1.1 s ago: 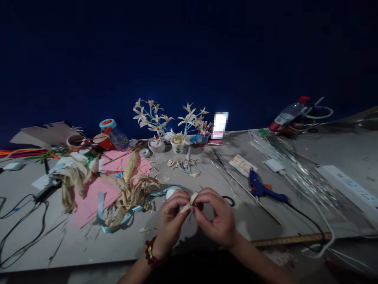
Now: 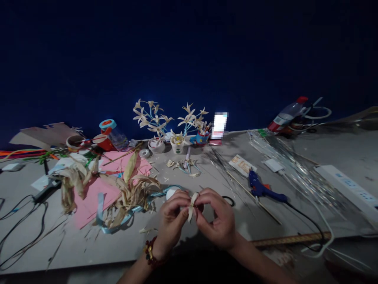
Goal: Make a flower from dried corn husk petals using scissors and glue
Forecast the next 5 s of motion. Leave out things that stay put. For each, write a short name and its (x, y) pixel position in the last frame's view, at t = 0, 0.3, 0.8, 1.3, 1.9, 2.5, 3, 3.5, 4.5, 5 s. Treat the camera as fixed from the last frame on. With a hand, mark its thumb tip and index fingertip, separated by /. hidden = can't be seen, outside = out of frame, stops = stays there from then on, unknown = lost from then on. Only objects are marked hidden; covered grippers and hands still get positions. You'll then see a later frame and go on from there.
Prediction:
corn husk flower on a thin stem: (192, 205) (193, 206) (194, 208) (196, 210) (190, 204) (183, 200) (182, 199) (173, 193) (189, 193) (191, 195)
blue hot glue gun: (263, 190) (263, 190) (263, 190) (263, 190) (263, 190) (263, 190) (263, 190) (259, 184) (244, 205) (230, 226)
left hand: (190, 208)/(193, 209) (191, 209)/(193, 211) (192, 210)/(194, 213) (192, 212)/(195, 214) (192, 207)/(190, 209) (186, 206)/(185, 209) (182, 203)/(182, 206) (174, 196)/(173, 199) (188, 198)/(186, 202) (192, 200)/(190, 203)
right hand: (195, 208)/(196, 209) (196, 208)/(196, 209) (197, 210)/(198, 212) (197, 212)/(198, 214) (201, 206)/(201, 206) (223, 185)/(221, 186) (208, 181)/(208, 183) (258, 189)/(253, 181) unknown

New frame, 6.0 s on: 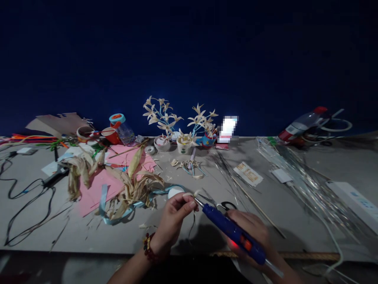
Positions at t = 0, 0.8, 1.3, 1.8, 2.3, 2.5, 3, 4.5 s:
corn husk flower on a thin stem: (195, 197) (195, 199) (191, 197) (172, 195) (177, 199) (178, 197) (183, 196) (192, 196)
blue hot glue gun: (233, 232) (234, 235) (247, 211) (261, 199) (261, 202) stops
small corn husk petal: (198, 177) (198, 177) (198, 177) (198, 177) (198, 177) (198, 177) (197, 177) (201, 198)
left hand: (195, 202)/(193, 205) (195, 203)/(192, 206) (189, 200)/(188, 208) (172, 196)/(170, 200) (178, 204)/(176, 207) (178, 202)/(176, 205) (183, 200)/(181, 202) (192, 199)/(189, 199)
right hand: (227, 233)/(225, 225) (228, 235)/(228, 230) (240, 213)/(238, 207) (268, 200)/(266, 196) (198, 175)/(199, 176) (198, 175)/(198, 177) (196, 176)/(196, 176) (202, 198)/(203, 196)

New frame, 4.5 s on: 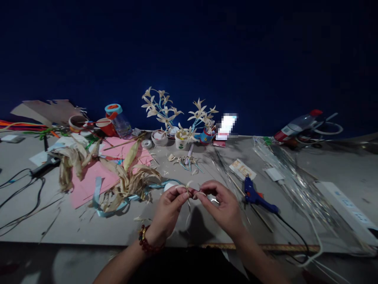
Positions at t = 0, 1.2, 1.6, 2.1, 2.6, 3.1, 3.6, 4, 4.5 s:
corn husk flower on a thin stem: (189, 191) (190, 195) (191, 196) (194, 195) (195, 200) (196, 200) (196, 200) (196, 201) (187, 199)
small corn husk petal: (200, 193) (191, 195) (191, 196) (193, 192) hidden hidden hidden hidden hidden
left hand: (189, 193)/(186, 194) (193, 197)/(189, 202) (193, 198)/(190, 203) (192, 199)/(189, 201) (196, 202)/(195, 208) (197, 203)/(195, 206) (197, 203)/(195, 208) (194, 201)/(194, 206) (182, 197)/(187, 200)
right hand: (199, 193)/(200, 191) (197, 190)/(196, 195) (199, 191)/(196, 195) (200, 196)/(200, 201) (200, 200)/(201, 204) (201, 200)/(201, 204) (202, 201)/(201, 204) (217, 198)/(209, 199) (258, 191)/(255, 199)

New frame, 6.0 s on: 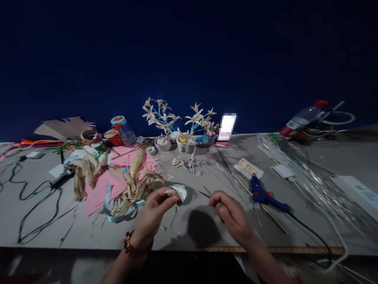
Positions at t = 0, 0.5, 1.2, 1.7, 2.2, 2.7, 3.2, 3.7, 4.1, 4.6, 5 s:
corn husk flower on a thin stem: (176, 193) (188, 198) (135, 189) (188, 205) (202, 211) (198, 209) (189, 202) (182, 198) (180, 205) (181, 208) (191, 205)
left hand: (178, 196)/(178, 200) (187, 199)/(185, 202) (142, 190)/(141, 194) (193, 210)/(192, 214) (202, 212)/(204, 214) (197, 212)/(199, 213) (192, 207)/(195, 208) (186, 206)/(188, 208) (184, 213)/(187, 215) (184, 213)/(184, 219) (188, 204)/(191, 209)
right hand: (218, 203)/(212, 209) (191, 202)/(190, 198) (231, 193)/(230, 187) (197, 216)/(190, 198) (204, 222)/(202, 210) (197, 216)/(196, 218) (196, 214)/(200, 222) (224, 196)/(220, 200) (213, 194)/(211, 200) (214, 201)/(211, 203) (268, 201)/(263, 188)

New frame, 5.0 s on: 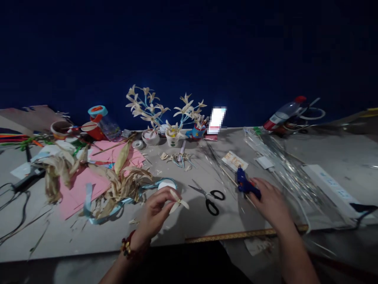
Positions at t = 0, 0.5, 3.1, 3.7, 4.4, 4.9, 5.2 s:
corn husk flower on a thin stem: (178, 203) (178, 204) (179, 189) stops
blue hot glue gun: (246, 185) (245, 185) (216, 223) (215, 226) (211, 232) (212, 235) (212, 235)
left hand: (175, 202)/(178, 206) (175, 207)/(178, 209) (181, 195)/(181, 201) stops
right hand: (250, 192)/(246, 180) (253, 194)/(244, 182) (212, 222)/(211, 212) (213, 224)/(213, 220) stops

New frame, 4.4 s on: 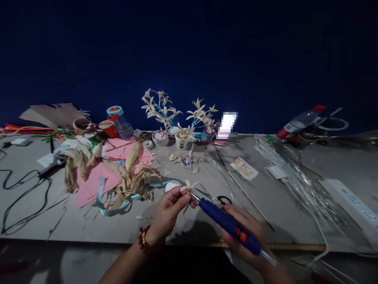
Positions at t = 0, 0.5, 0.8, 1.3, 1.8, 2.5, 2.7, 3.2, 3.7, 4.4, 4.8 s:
corn husk flower on a thin stem: (190, 189) (190, 189) (190, 189) (187, 191) (164, 187) (165, 192) (170, 197) (168, 194) (183, 184) (191, 190) (190, 191)
blue hot glue gun: (229, 225) (230, 226) (229, 226) (242, 202) (261, 188) (257, 193) stops
small corn husk petal: (195, 170) (195, 170) (195, 170) (195, 170) (195, 170) (195, 170) (195, 170) (195, 170) (198, 183) (197, 188) (195, 189)
left hand: (190, 195)/(189, 198) (190, 195)/(189, 199) (191, 196)/(190, 200) (188, 196)/(188, 206) (166, 192)/(166, 201) (167, 196)/(169, 203) (171, 199)/(174, 207) (170, 196)/(171, 207) (186, 189)/(182, 195) (195, 195)/(192, 204) (194, 196)/(192, 205)
right hand: (221, 227)/(222, 224) (222, 229)/(221, 224) (221, 229)/(221, 223) (234, 206)/(235, 198) (262, 195)/(261, 186) (240, 181)/(236, 187) (208, 170)/(207, 173) (196, 169)/(196, 171) (205, 183)/(206, 186) (206, 190)/(199, 191) (203, 191)/(197, 190)

